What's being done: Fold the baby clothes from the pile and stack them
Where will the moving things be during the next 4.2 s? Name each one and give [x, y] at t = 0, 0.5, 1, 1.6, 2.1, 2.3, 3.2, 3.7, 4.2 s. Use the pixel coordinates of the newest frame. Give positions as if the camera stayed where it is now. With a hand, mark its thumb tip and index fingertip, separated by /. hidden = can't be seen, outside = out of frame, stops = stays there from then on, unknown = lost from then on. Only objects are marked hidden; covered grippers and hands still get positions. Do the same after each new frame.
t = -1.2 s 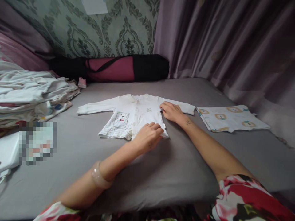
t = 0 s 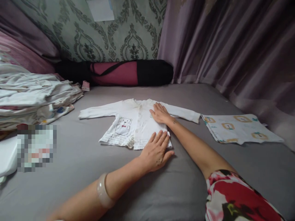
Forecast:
left hand: [174, 153]/[170, 137] [173, 171]/[179, 150] [123, 147]/[134, 134] [131, 142]/[132, 141] [135, 141]/[135, 143] [138, 146]/[141, 146] [110, 132]/[108, 135] [105, 140]/[104, 139] [102, 137]/[101, 138]
right hand: [152, 110]/[153, 106] [153, 110]/[155, 104] [141, 150]/[141, 143] [140, 146]/[142, 147] [142, 131]/[146, 134] [139, 138]/[140, 140] [112, 114]/[112, 112] [110, 111]/[111, 111] unknown

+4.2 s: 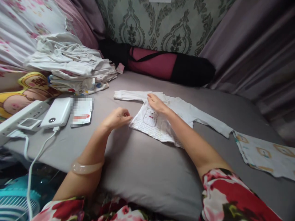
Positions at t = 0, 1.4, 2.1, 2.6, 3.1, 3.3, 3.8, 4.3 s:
left hand: [133, 121]/[131, 122] [155, 136]/[157, 138] [159, 137]/[165, 135] [159, 137]/[164, 134] [164, 137]/[164, 135] [182, 125]/[177, 128] [192, 115]/[192, 112] [195, 122]/[191, 109]

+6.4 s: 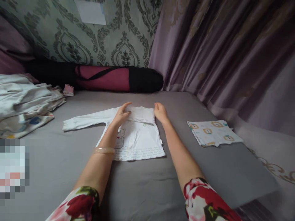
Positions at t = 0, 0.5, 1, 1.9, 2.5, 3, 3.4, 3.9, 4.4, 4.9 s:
left hand: [130, 113]/[132, 104] [129, 112]/[130, 108] [121, 112]/[121, 107] [99, 113]/[98, 111] [91, 113]/[91, 112] [71, 121]/[64, 124] [68, 116]/[63, 117] [74, 96]/[70, 96] [101, 93]/[97, 93] [137, 110]/[134, 106]
right hand: [157, 104]/[154, 103] [143, 114]/[150, 109] [140, 114]/[143, 108] [129, 116]/[129, 110] [117, 113]/[121, 107] [114, 113]/[116, 107] [108, 118]/[113, 109] [103, 123]/[111, 108] [124, 106]/[122, 103] [146, 107]/[138, 111]

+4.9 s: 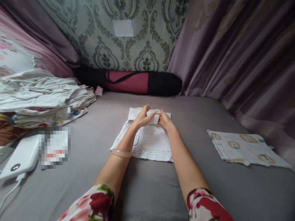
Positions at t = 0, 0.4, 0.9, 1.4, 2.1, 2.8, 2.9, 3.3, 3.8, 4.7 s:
left hand: [154, 112]/[151, 108] [132, 120]/[135, 110] [135, 118]/[136, 110] [136, 124]/[138, 117] [133, 126]/[133, 120] [128, 125]/[127, 121] [127, 125]/[127, 121] [128, 127]/[129, 119] [134, 127]/[136, 120] [137, 128]/[137, 122]
right hand: [162, 110]/[154, 113] [157, 116]/[158, 110] [154, 117]/[155, 109] [144, 118]/[146, 113] [138, 117]/[139, 111] [129, 115]/[131, 109] [128, 115]/[131, 109] [132, 112]/[135, 107] [143, 111]/[145, 107] [160, 117]/[161, 112]

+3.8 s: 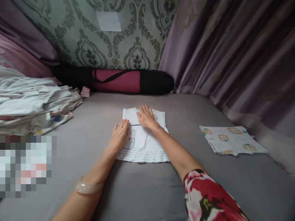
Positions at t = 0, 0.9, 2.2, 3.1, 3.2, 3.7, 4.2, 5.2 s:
left hand: [128, 129]/[129, 122] [132, 130]/[131, 124] [116, 164]/[121, 149] [137, 117]/[133, 111] [135, 118]/[131, 112] [141, 116]/[138, 109] [140, 123]/[137, 115] [138, 151]/[139, 137]
right hand: [136, 112]/[138, 107] [155, 117]/[156, 112] [166, 187]/[155, 168] [145, 120]/[145, 114] [146, 121]/[146, 114] [149, 115]/[151, 110] [147, 123]/[145, 116] [143, 163]/[142, 146]

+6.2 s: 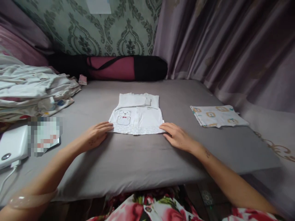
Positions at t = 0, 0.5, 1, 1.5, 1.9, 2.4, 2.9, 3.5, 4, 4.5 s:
white long-sleeved baby shirt: [138, 114] [138, 114] [137, 114] [137, 105] [139, 101] [140, 103] [140, 102] stops
left hand: [108, 134]/[115, 129] [108, 130]/[115, 130] [109, 128]/[115, 126] [115, 104]/[116, 104] [119, 94]/[119, 94] [122, 94]/[121, 94] [119, 94]/[117, 93] [139, 102]/[138, 97] [136, 96]/[136, 93] [137, 101]/[137, 96]
right hand: [163, 135]/[155, 131] [168, 132]/[159, 129] [165, 127]/[159, 127] [162, 107]/[158, 106] [159, 96]/[157, 95] [158, 96]/[158, 94] [159, 95]/[159, 94] [139, 102]/[138, 96] [140, 98]/[140, 93] [138, 101]/[138, 95]

